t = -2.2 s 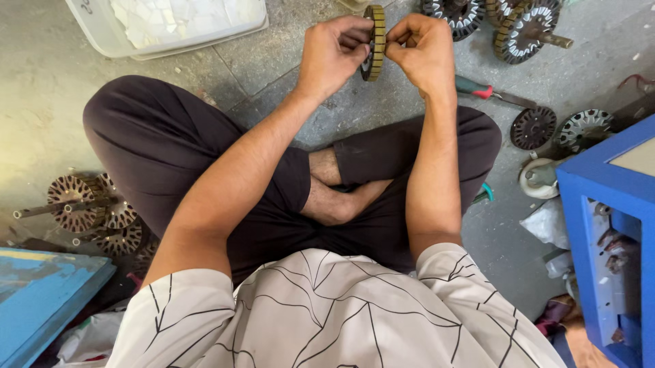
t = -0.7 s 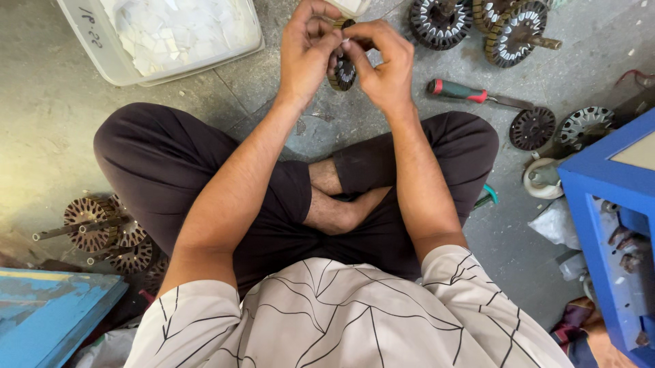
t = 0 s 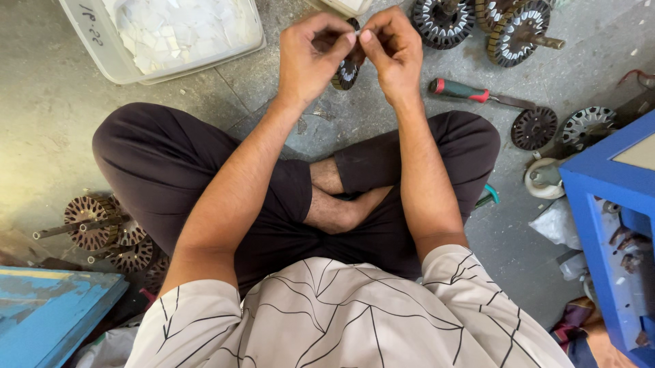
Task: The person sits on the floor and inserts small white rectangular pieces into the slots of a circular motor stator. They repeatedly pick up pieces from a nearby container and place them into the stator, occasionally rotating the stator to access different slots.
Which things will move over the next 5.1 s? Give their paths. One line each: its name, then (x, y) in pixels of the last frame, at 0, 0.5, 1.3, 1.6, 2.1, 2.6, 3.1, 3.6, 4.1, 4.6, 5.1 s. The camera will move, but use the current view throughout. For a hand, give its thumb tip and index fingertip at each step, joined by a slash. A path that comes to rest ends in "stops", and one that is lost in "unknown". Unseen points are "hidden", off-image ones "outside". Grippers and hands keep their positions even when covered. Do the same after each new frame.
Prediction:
motor stator with white inserts: (348, 61) (350, 56) (350, 36) (351, 37) (351, 31) (346, 46) (356, 55) (356, 49) (358, 60) (361, 63) (391, 74)
small white insulation piece: (356, 34) (350, 34) (355, 4) (357, 17) (360, 10) (349, 41) (359, 49) (357, 43) hidden hidden hidden
left hand: (351, 34)/(350, 32) (341, 31)/(340, 35) (352, 2)/outside (349, 16)/(348, 16) (344, 13)/outside (340, 35)/(338, 34) (347, 46)/(344, 37) (340, 45)/(344, 29) (342, 58)/(347, 43) (345, 62)/(349, 46) (383, 77)/(389, 60)
right hand: (362, 31)/(367, 30) (353, 34)/(353, 26) (361, 6)/(363, 6) (359, 15)/(367, 17) (364, 14)/(366, 2) (357, 42)/(355, 34) (364, 58)/(366, 39) (361, 42)/(364, 42) (362, 53)/(364, 53) (361, 59)/(365, 57) (404, 79)/(405, 74)

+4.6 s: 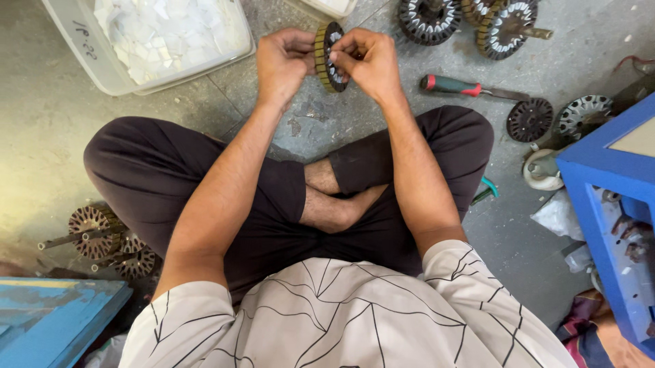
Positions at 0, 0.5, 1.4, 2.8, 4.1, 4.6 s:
motor stator with white inserts: (331, 57) (363, 67) (338, 62) (335, 58) (345, 35) (342, 38)
small white insulation piece: hidden hidden hidden (350, 29) (345, 21) (351, 13)
left hand: (314, 57)/(317, 40) (355, 70)/(359, 52) (314, 43)/(323, 30) (342, 30)/(342, 22) (341, 21)/(335, 22) (337, 9)/(328, 4)
right hand: (330, 52)/(334, 50) (378, 71)/(379, 65) unknown

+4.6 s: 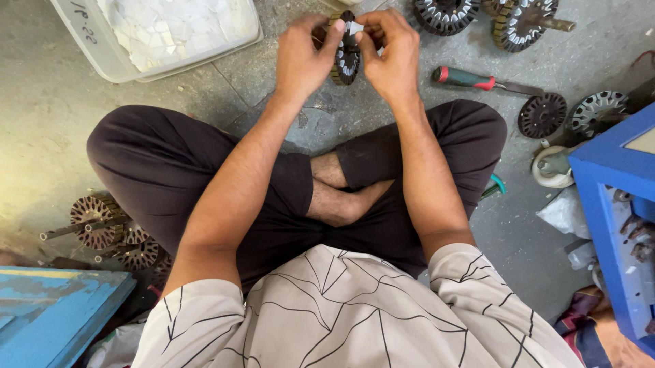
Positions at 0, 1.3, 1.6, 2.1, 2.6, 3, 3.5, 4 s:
motor stator with white inserts: (346, 51) (344, 49) (345, 49) (343, 49) (346, 47) (357, 51) (350, 53) (378, 43)
small white insulation piece: (355, 28) (345, 47) hidden hidden hidden hidden hidden hidden
left hand: (342, 23)/(332, 17) (330, 46)/(331, 33) (328, 49)/(330, 30) (324, 47)/(328, 32) (331, 47)/(333, 29) (349, 55)/(349, 36) (340, 54)/(344, 38) (347, 45)/(347, 27)
right hand: (359, 33)/(361, 21) (349, 45)/(349, 43) (350, 44)/(349, 44) (348, 46)/(349, 45) (354, 43)/(354, 41) (371, 47)/(369, 44) (363, 49)/(363, 46) (391, 23)/(401, 17)

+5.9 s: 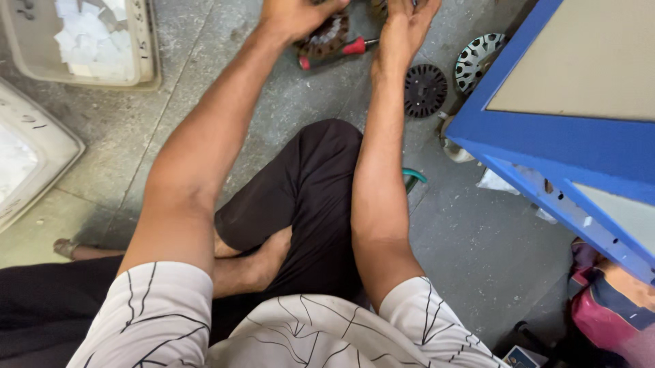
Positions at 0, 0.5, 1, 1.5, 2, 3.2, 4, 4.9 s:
brown slotted stator with shaft: outside outside outside outside outside hidden (187, 111) (183, 119)

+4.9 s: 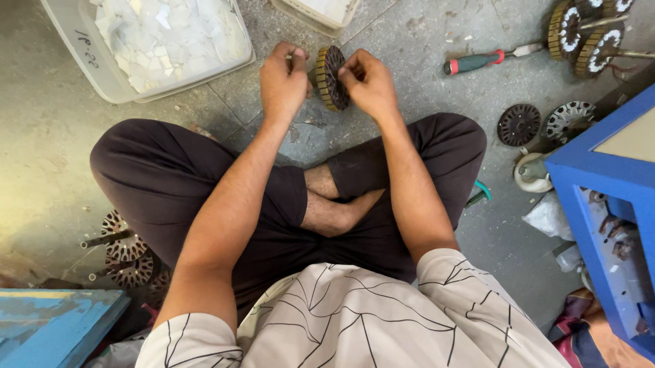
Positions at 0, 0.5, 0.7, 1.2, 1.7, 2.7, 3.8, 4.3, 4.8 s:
brown slotted stator with shaft: (331, 78) (329, 72) (331, 77) (333, 82) (332, 83) (335, 102) (335, 97) stops
left hand: (305, 48)/(308, 52) (319, 49)/(314, 54) (319, 61)/(314, 54) (327, 63)/(325, 58) (317, 55)/(317, 49) (333, 73)/(325, 75) (338, 78)/(329, 71) (334, 66)/(320, 67) (332, 59)/(327, 39)
right hand: (340, 69)/(346, 68) (339, 75)/(340, 69) (340, 66)/(342, 62) (406, 38)/(399, 38) (404, 38)/(427, 19) (345, 64)/(343, 52) unknown

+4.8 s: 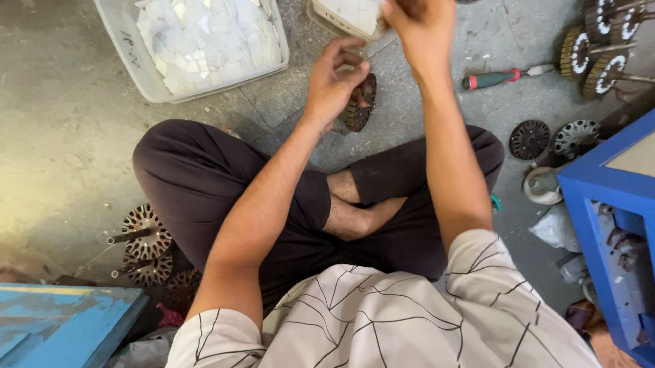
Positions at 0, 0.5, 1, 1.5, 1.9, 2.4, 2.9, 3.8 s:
brown slotted stator with shaft: (359, 101) (365, 106) (367, 109) (366, 109) (365, 95) (361, 89) stops
small white insulation piece: hidden (386, 78) (385, 82) (377, 85) (385, 72) (366, 83) hidden hidden
left hand: (368, 69)/(364, 50) (382, 77)/(379, 74) (383, 81)/(378, 79) (374, 92)/(372, 82) (362, 87)/(352, 82) (350, 74)/(347, 68) (351, 72)/(348, 67) (346, 90)/(348, 67)
right hand: (389, 26)/(396, 18) (389, 82)/(393, 78) (389, 80)/(393, 78) (379, 84)/(379, 76) (386, 76)/(388, 68) (371, 85)/(371, 77) (368, 88)/(367, 81) (365, 89)/(365, 84)

